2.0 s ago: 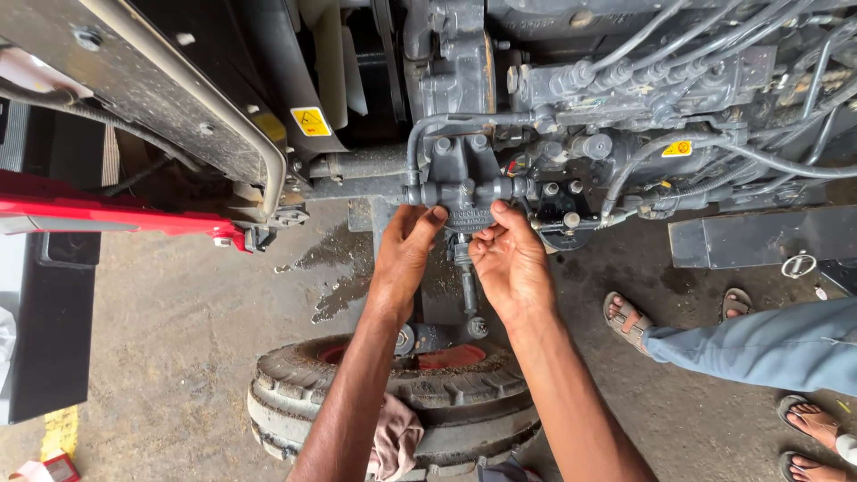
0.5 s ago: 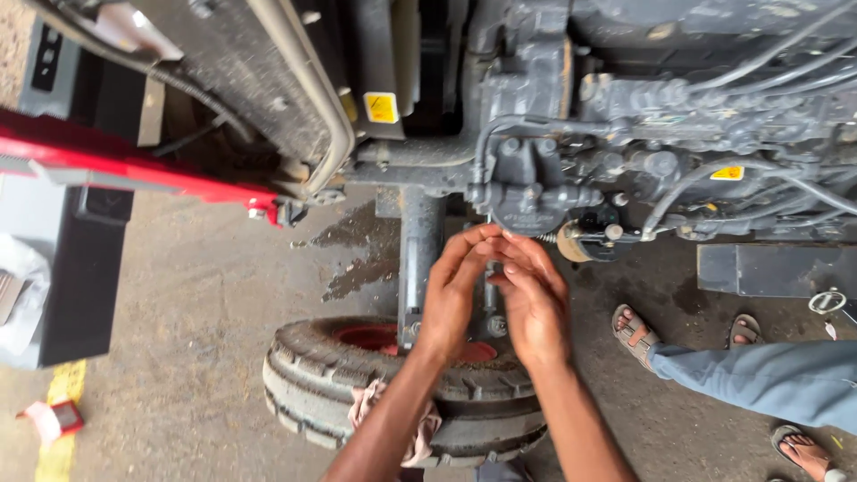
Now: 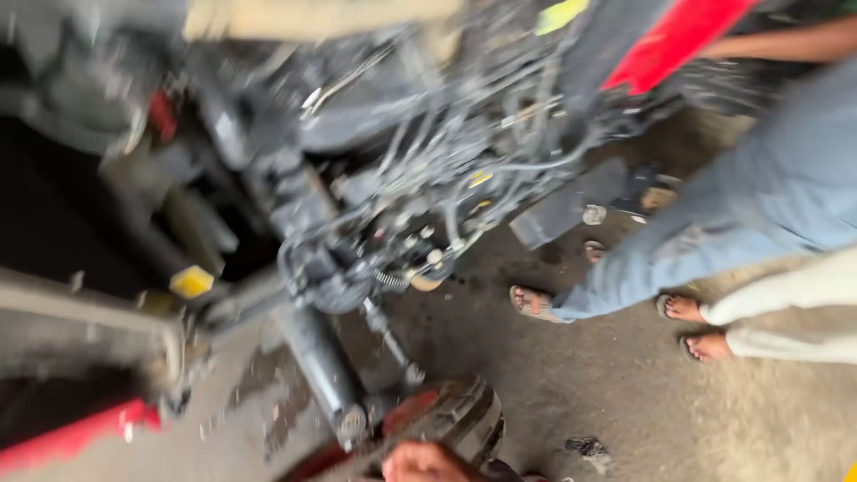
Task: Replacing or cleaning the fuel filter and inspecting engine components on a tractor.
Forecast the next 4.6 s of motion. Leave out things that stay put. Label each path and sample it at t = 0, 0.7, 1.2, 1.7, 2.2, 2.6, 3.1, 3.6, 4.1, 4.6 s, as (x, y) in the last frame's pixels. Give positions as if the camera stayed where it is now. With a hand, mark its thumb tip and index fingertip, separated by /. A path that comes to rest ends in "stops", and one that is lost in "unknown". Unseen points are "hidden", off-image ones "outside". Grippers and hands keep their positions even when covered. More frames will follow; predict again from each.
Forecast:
pink cloth rag: (426, 471) (518, 378) (621, 228) (663, 162) (639, 194) (692, 294) outside outside outside outside
grey cylindrical filter housing: (635, 190) (635, 190) (656, 195) (625, 180) (668, 186) (664, 305) (540, 436) (426, 432) outside outside
right hand: (406, 441)/(399, 445) (505, 397)/(485, 380) (643, 204)/(661, 194) (627, 175)/(665, 163) (659, 195)/(693, 170) (682, 330)/(688, 249) (552, 426)/(515, 377) (577, 449)/outside (611, 463)/(580, 479) outside

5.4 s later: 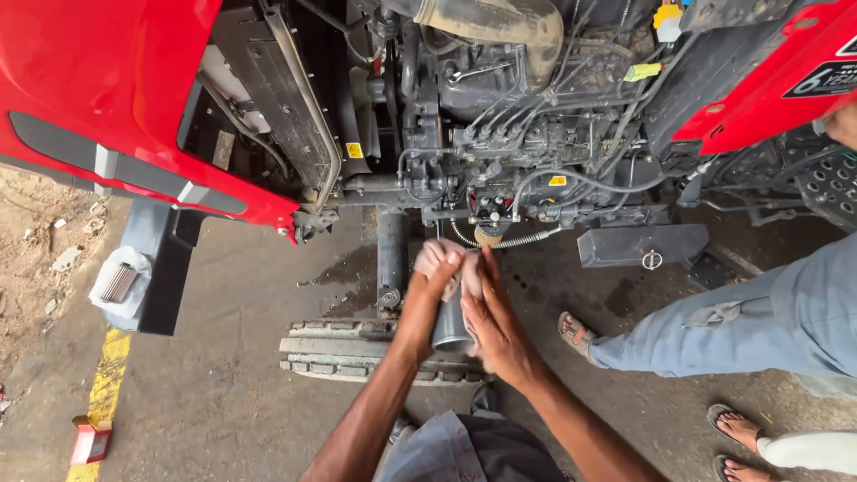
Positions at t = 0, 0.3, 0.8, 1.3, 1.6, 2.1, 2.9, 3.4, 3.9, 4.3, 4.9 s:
pink cloth rag: (445, 261) (448, 268) (451, 276) (464, 284) (461, 302) (444, 288) (478, 262) (480, 244) (509, 273) (532, 291) (458, 343)
grey cylindrical filter housing: (454, 319) (473, 324) (472, 335) (492, 331) (487, 348) (481, 335) (470, 311) (485, 304) (445, 281) (441, 269) (459, 266)
left hand: (452, 257)/(461, 257) (466, 266)/(463, 265) (459, 280)/(464, 269) (481, 307)/(480, 276) (481, 316)/(488, 279) (449, 280)/(468, 273) (459, 266)/(473, 251) (473, 269)/(475, 251) (404, 254)/(444, 247) (401, 247)/(443, 241) (416, 232)/(440, 225)
right hand: (471, 296)/(479, 256) (479, 247)/(466, 232) (482, 273)/(467, 261) (483, 300)/(480, 276) (491, 289)/(474, 287) (444, 295)/(443, 305) (487, 281)/(481, 242) (505, 253)/(496, 232) (534, 256)/(530, 243) (557, 260)/(544, 257) (461, 323)/(454, 307)

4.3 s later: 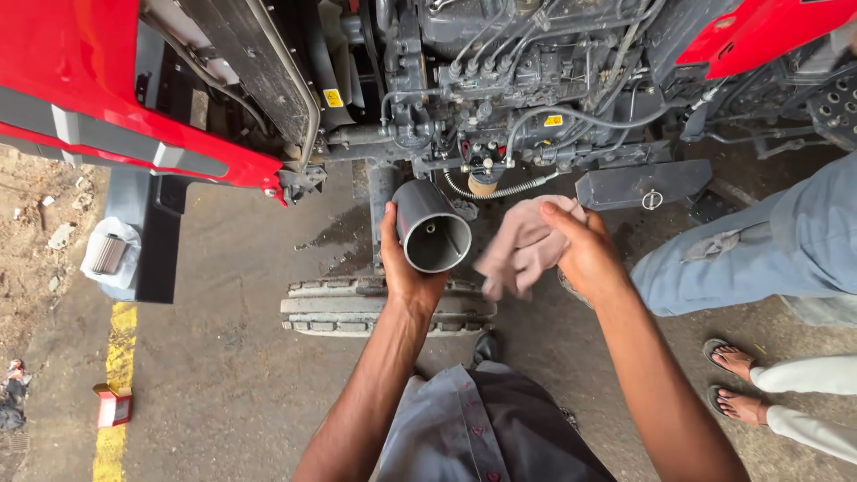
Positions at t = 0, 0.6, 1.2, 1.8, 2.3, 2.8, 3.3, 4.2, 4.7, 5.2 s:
pink cloth rag: (525, 245) (451, 301) (459, 311) (430, 278) (461, 284) (471, 260) (467, 278) (461, 271) (468, 274) (450, 271)
grey cylindrical filter housing: (430, 228) (447, 223) (439, 209) (417, 197) (373, 196) (385, 203) (445, 220) (447, 215) (454, 212) (426, 194)
left hand: (385, 205)/(431, 198) (400, 188)/(426, 181) (391, 159)/(416, 169) (368, 156)/(395, 163) (313, 158)/(350, 157) (325, 169)/(366, 165) (400, 187)/(412, 193) (404, 180)/(413, 179) (415, 186)/(420, 182) (380, 170)/(402, 165)
right hand: (550, 211)/(537, 209) (453, 282)/(445, 266) (445, 271)/(438, 257) (443, 266)/(427, 237) (486, 261)/(454, 235) (501, 232)/(488, 225) (465, 262)/(459, 266) (456, 240)/(447, 230) (462, 248)/(455, 242) (447, 262)/(438, 249)

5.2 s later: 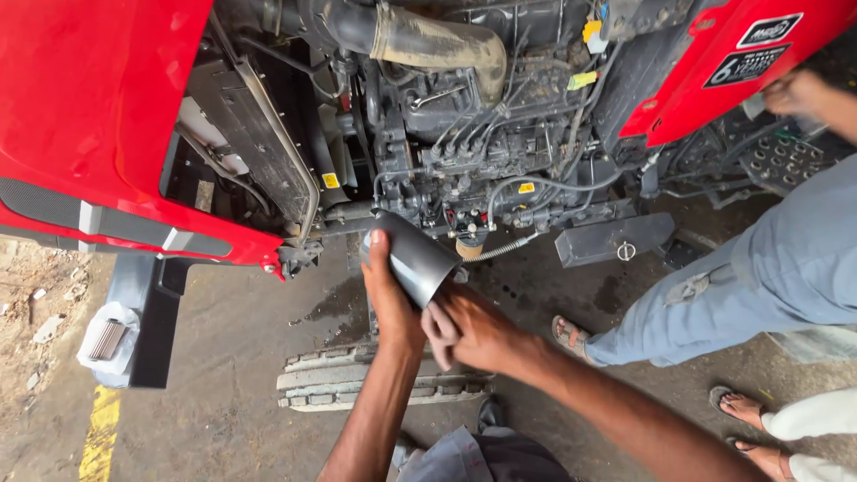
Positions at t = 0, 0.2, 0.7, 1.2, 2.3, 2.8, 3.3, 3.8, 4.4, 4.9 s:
pink cloth rag: (439, 331) (438, 327) (428, 333) (492, 325) (456, 356) (471, 313) (506, 295) (478, 351) (481, 290) (501, 301)
grey cylindrical filter housing: (414, 260) (415, 263) (403, 256) (365, 253) (440, 292) (452, 278) (453, 280) (459, 288) (449, 270) (460, 270)
left hand: (373, 241)/(392, 236) (379, 238)/(387, 234) (362, 230)/(384, 230) (309, 230)/(349, 220) (394, 248)/(395, 236) (409, 240)/(422, 241) (420, 240)/(436, 245) (428, 243)/(439, 256) (408, 241)/(426, 245) (425, 231)/(429, 240)
right hand: (437, 322)/(427, 310) (433, 336)/(433, 325) (423, 331)/(417, 308) (482, 290)/(447, 281) (462, 305)/(448, 303) (476, 273)/(468, 250) (530, 244)/(520, 224) (463, 305)/(452, 289) (473, 310)/(468, 303) (485, 312)/(478, 301)

